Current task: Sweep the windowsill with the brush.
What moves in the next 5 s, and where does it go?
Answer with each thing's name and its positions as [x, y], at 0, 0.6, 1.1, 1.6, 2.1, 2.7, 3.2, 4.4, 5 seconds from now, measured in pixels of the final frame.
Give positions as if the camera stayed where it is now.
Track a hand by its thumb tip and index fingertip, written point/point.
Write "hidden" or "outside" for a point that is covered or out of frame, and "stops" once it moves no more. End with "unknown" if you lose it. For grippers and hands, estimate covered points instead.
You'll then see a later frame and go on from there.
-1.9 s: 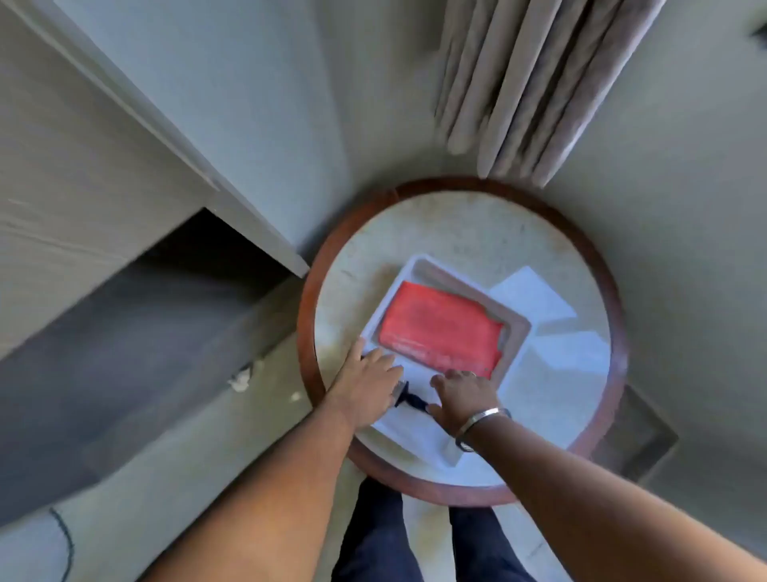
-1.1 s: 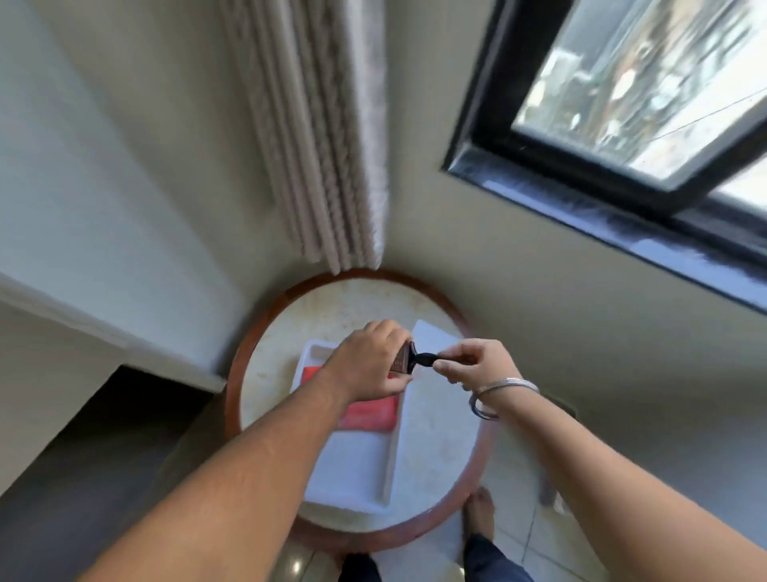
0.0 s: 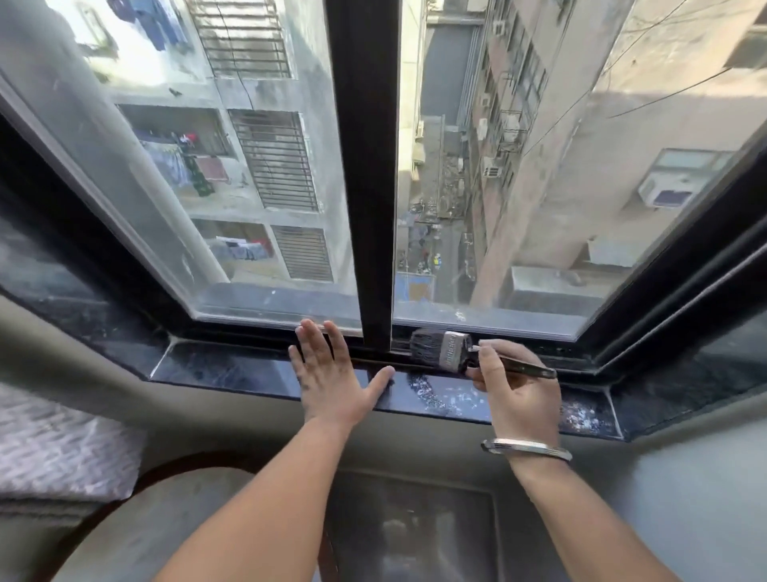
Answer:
black paintbrush with metal band: [465, 353] [530, 357] [413, 342] [566, 365] [491, 354] [424, 360] [590, 372] [425, 343] [485, 350]
right hand: [487, 348]/[482, 347] [536, 365]/[536, 350] [419, 359]/[419, 343] [564, 389]/[563, 369] [492, 378]/[491, 359] [421, 385]/[417, 369] [586, 399]/[589, 378] [432, 353]/[440, 343] [488, 358]/[505, 347]

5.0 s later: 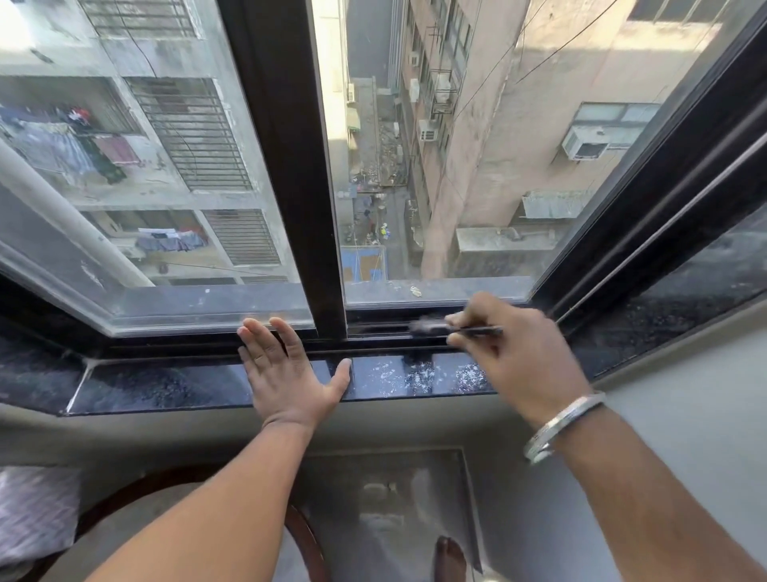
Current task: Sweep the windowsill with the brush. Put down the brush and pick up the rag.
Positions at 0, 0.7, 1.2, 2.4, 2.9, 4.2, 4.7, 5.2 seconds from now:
black paintbrush with metal band: [446, 329] [527, 322] [549, 324] [562, 328] [499, 363] [201, 370] [181, 367] [181, 367]
left hand: [342, 362]/[271, 318] [344, 361]/[272, 317] [342, 362]/[272, 317] [341, 362]/[271, 317] [345, 362]/[274, 318] [122, 427]/[104, 390] outside outside
right hand: [450, 337]/[465, 323] [526, 335]/[529, 323] [560, 331]/[558, 322] [572, 340]/[569, 323] [512, 408]/[495, 383] [192, 388]/[206, 386] outside outside

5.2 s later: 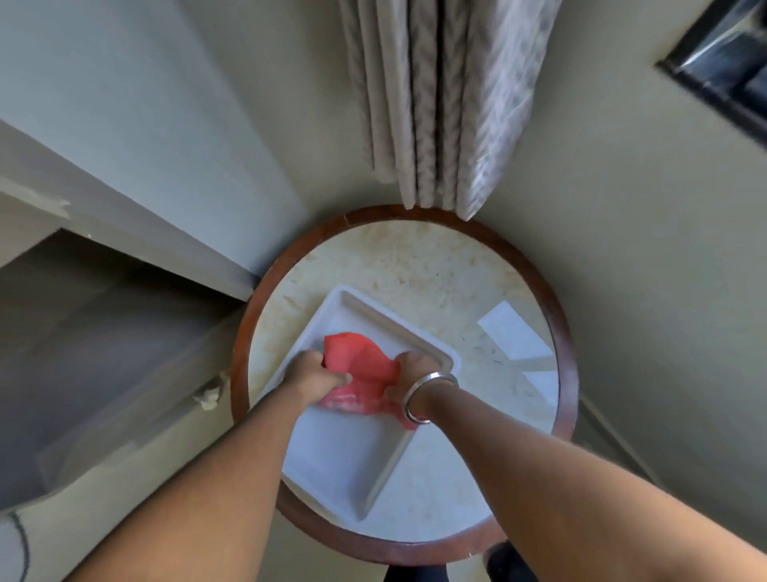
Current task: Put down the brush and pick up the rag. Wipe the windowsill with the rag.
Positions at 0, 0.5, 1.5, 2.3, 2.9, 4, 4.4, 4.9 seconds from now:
red rag: [363, 376] outside outside hidden hidden hidden hidden hidden
left hand: [352, 380]/[335, 378] outside outside outside outside outside outside outside
right hand: [388, 393]/[396, 381] outside outside outside outside outside outside outside

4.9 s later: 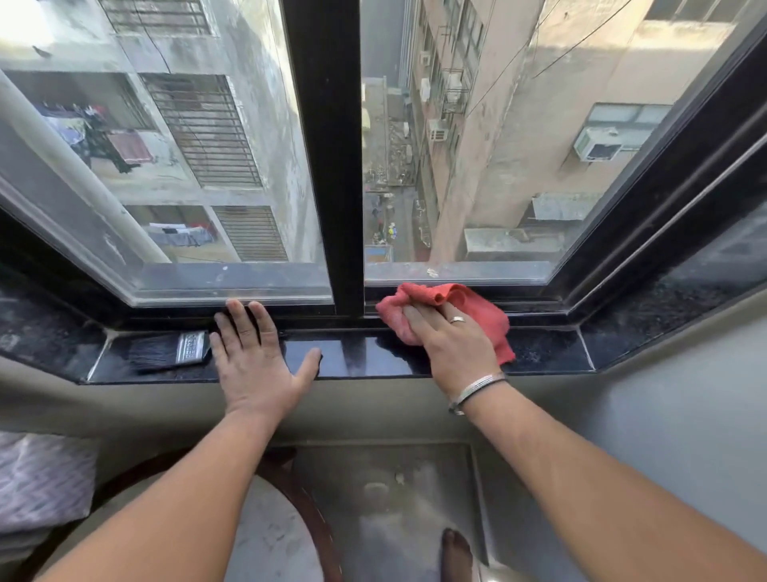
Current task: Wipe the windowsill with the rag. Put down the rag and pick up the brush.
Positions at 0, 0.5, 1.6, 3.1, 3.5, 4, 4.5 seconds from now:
black paintbrush with metal band: [200, 348] [200, 348] [200, 348] [200, 348] [200, 348] [203, 347] [141, 513]
red rag: [453, 310] [567, 345] [483, 360] outside outside stops
left hand: [314, 354]/[254, 305] [315, 355]/[256, 304] [312, 357]/[254, 307] outside outside/[66, 565] [175, 371]/[167, 331] [88, 564]/[87, 523]
right hand: [429, 333]/[408, 304] [566, 393]/[575, 355] [487, 413]/[457, 368] outside [198, 523]/[196, 509] [243, 357]/[245, 338] [198, 508]/[205, 496]

